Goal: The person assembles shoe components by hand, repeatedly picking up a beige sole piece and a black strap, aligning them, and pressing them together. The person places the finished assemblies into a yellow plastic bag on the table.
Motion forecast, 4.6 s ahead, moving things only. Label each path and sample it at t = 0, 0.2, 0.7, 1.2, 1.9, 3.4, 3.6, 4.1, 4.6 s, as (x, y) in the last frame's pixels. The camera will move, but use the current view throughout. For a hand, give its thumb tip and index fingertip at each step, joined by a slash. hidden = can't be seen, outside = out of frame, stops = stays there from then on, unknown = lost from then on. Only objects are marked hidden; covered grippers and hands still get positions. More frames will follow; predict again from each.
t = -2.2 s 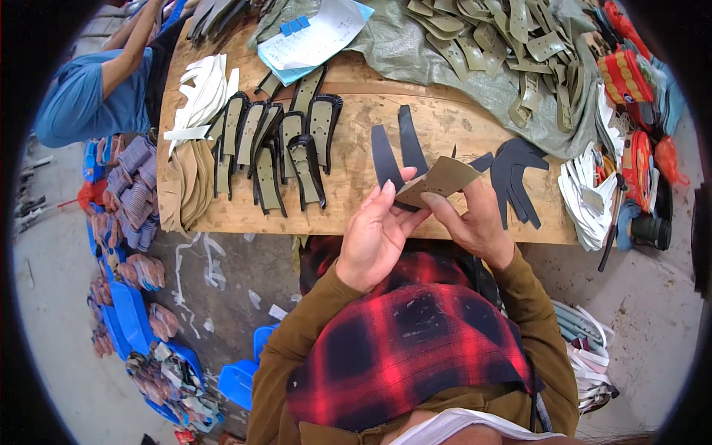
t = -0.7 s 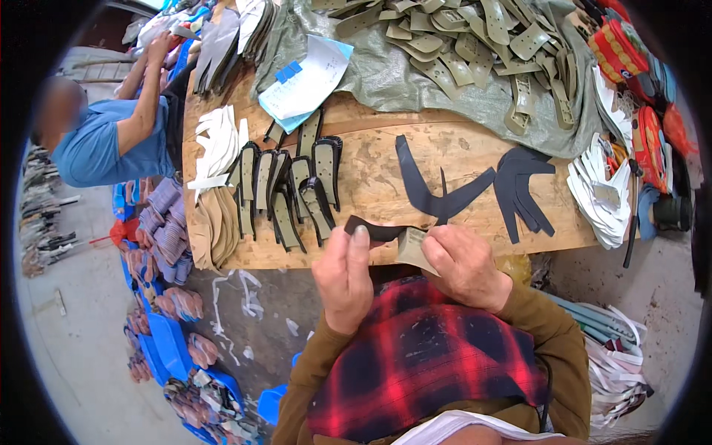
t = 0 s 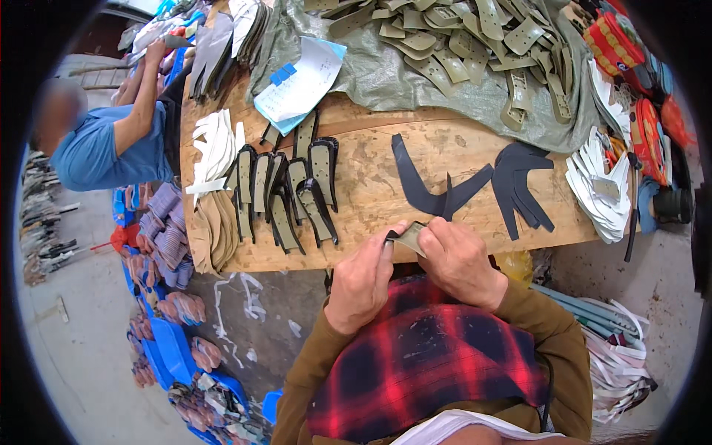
beige perforated sole piece: (411, 237) (411, 245) (408, 252) (422, 231) (398, 233) (401, 223) (416, 228) (412, 222) (415, 255)
black V-shaped strap: (406, 230) (391, 246) (392, 262) (407, 227) (393, 233) (414, 215) (419, 223) (416, 214) (405, 250)
left hand: (389, 248)/(398, 224) (379, 233)/(410, 214) (395, 218)/(402, 234) (405, 241)/(417, 240) (400, 239)/(390, 216) (405, 238)/(395, 227) (409, 237)/(403, 226) (404, 232)/(399, 223) (426, 259)/(430, 249)
right hand: (426, 249)/(424, 237) (421, 259)/(415, 236) (412, 267)/(407, 240) (421, 251)/(413, 222) (436, 220)/(427, 201) (447, 207)/(429, 200) (431, 220)/(418, 216) (471, 203)/(441, 202) (426, 212)/(426, 225)

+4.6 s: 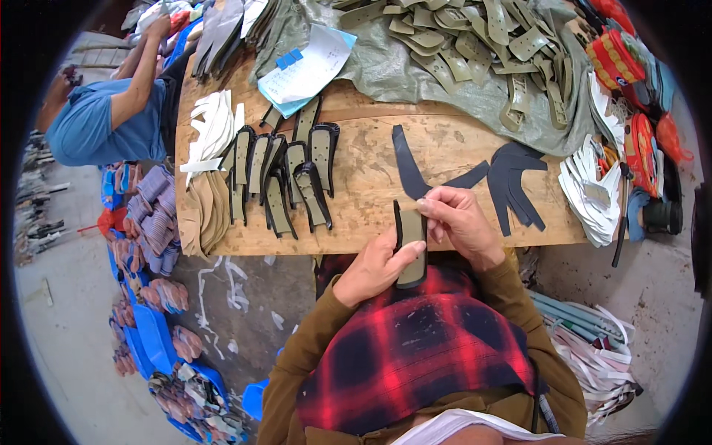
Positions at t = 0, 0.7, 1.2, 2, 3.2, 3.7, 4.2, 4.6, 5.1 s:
beige perforated sole piece: (411, 243) (404, 216) (434, 275) (425, 240) (413, 200) (418, 208) (410, 212) (367, 171) (363, 160)
black V-shaped strap: (400, 237) (409, 201) (425, 259) (416, 230) (421, 208) (409, 201) (403, 203) (371, 165) (369, 151)
left hand: (422, 247)/(425, 238) (376, 181)/(389, 183) (422, 276)/(414, 267) (412, 240)/(409, 244) (408, 204)/(411, 195) (386, 192)/(431, 217) (412, 220)/(426, 221) (375, 184)/(372, 181) (385, 210)/(376, 193)
right hand: (424, 201)/(423, 214) (409, 215)/(425, 225) (424, 258)/(428, 252) (429, 208)/(432, 211) (426, 164)/(397, 162) (432, 169)/(427, 169) (421, 183)/(409, 164) (428, 211)/(428, 187) (445, 188)/(446, 180)

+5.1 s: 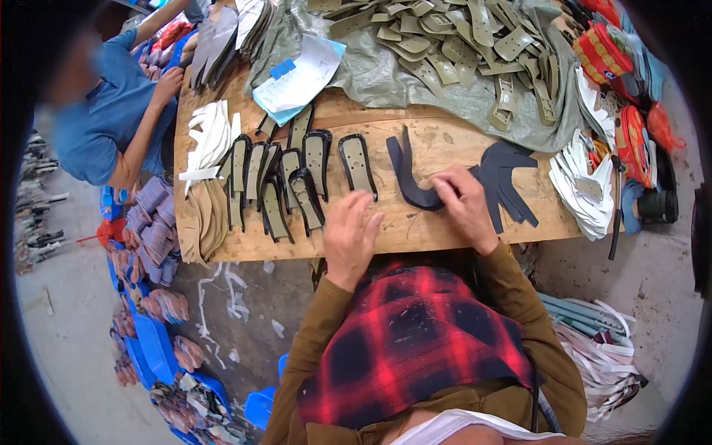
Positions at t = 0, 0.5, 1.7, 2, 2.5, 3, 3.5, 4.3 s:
beige perforated sole piece: (504, 93) (504, 93) (482, 96) (471, 95) (481, 118) (419, 201) (425, 200) (413, 236)
black V-shaped strap: (424, 199) (420, 191) (386, 200) (389, 210) (381, 218) (376, 216) (375, 214) (396, 210)
left hand: (377, 213)/(368, 197) (404, 214)/(404, 215) (362, 184)/(388, 167) (367, 188)/(395, 175) (362, 196)/(389, 180) (373, 199)/(401, 184) (377, 198)/(405, 183) (385, 225)/(383, 213)
right hand: (435, 190)/(436, 181) (428, 194)/(431, 188) (487, 94)/(491, 87) (473, 96)/(478, 90) (478, 125)/(474, 119) (421, 215)/(412, 190) (421, 214)/(417, 192) (426, 243)/(420, 227)

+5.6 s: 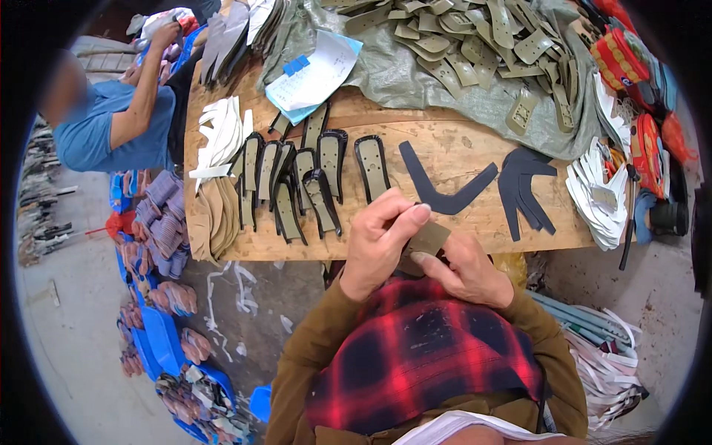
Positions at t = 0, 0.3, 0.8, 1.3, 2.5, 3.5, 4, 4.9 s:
beige perforated sole piece: (425, 243) (433, 232) (428, 240) (411, 258) (416, 226) (417, 222) (429, 265) (435, 285)
black V-shaped strap: (404, 258) (418, 230) (418, 245) (429, 218) (424, 219) (426, 209) (420, 270) (422, 298)
left hand: (421, 210)/(425, 217) (403, 216)/(416, 234) (434, 247)/(441, 211) (408, 253)/(402, 253) (415, 234)/(407, 223) (392, 176)/(397, 168) (409, 216)/(409, 218) (425, 274)/(437, 267)
right hand: (423, 262)/(416, 239) (435, 247)/(425, 222) (432, 252)/(426, 225) (423, 224)/(417, 223) (493, 193)/(464, 192) (420, 210)/(431, 216) (430, 242)/(417, 221) (424, 245)/(420, 242)

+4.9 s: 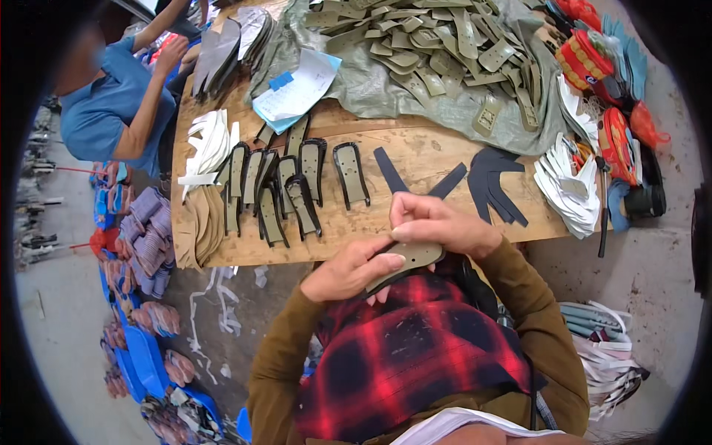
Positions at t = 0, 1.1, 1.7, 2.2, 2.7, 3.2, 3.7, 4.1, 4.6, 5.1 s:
beige perforated sole piece: (409, 259) (393, 216) (405, 230) (396, 226) (340, 171) stops
black V-shaped strap: (398, 275) (407, 219) (396, 221) (386, 220) (350, 168) stops
beige perforated sole piece: (486, 116) (486, 116) (486, 116) (486, 116) (486, 116) (486, 116) (486, 115) (494, 142) (420, 214) (417, 197)
black V-shaped strap: (409, 195) (409, 195) (409, 195) (409, 195) (411, 200) (406, 190) (390, 203) (383, 203) (390, 208) (379, 208)
left hand: (401, 260)/(412, 256) (419, 248)/(399, 205) (400, 231)/(422, 242) (400, 236)/(413, 242) (358, 201)/(334, 176) (405, 197)/(418, 196) (369, 197)/(385, 193) (369, 199)/(384, 189) stops
right hand: (398, 231)/(394, 231) (413, 181)/(381, 178) (409, 190)/(401, 191) (407, 200)/(393, 185) (422, 208)/(424, 197) (425, 207)/(422, 192) (475, 112)/(499, 104) (507, 144)/(501, 132) (417, 227)/(417, 203) (412, 211)/(414, 187)

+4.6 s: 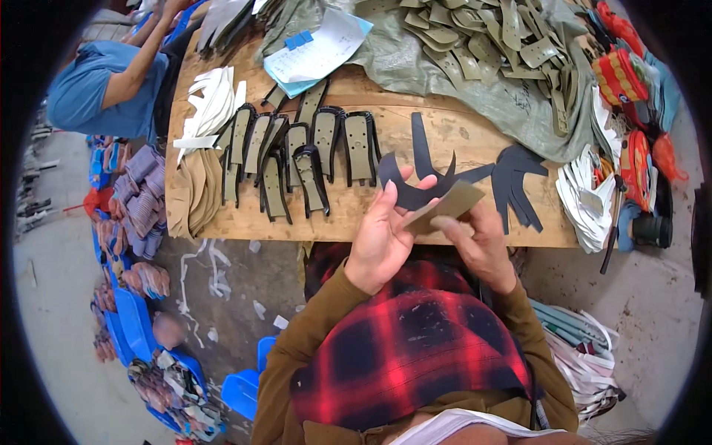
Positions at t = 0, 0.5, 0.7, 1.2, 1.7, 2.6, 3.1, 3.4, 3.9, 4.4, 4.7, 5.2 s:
beige perforated sole piece: (445, 208) (443, 188) (443, 187) (429, 213) (426, 223) (420, 220) (425, 219) (432, 220) (442, 217) (436, 216) (410, 216) (420, 228)
black V-shaped strap: (414, 198) (403, 197) (403, 195) (405, 196) (426, 198) (420, 208) (409, 208) (426, 196) (433, 209) (422, 206) (425, 185) (424, 202)
left hand: (388, 183)/(410, 169) (391, 185)/(413, 171) (393, 185)/(414, 170) (394, 173)/(415, 167) (402, 213)/(402, 200) (394, 219)/(403, 204) (399, 197)/(419, 195) (417, 208)/(416, 207) (411, 181)/(423, 190) (429, 228)/(429, 217) (412, 215)/(407, 194) (400, 222)/(406, 212)
right hand: (440, 222)/(443, 195) (437, 203)/(443, 178) (437, 203)/(444, 179) (434, 220)/(438, 207) (433, 231)/(431, 216) (421, 235)/(426, 217) (421, 236)/(418, 203) (422, 241)/(420, 208) (437, 228)/(432, 212) (432, 225)/(427, 205) (452, 207)/(450, 178) (432, 199)/(423, 193)

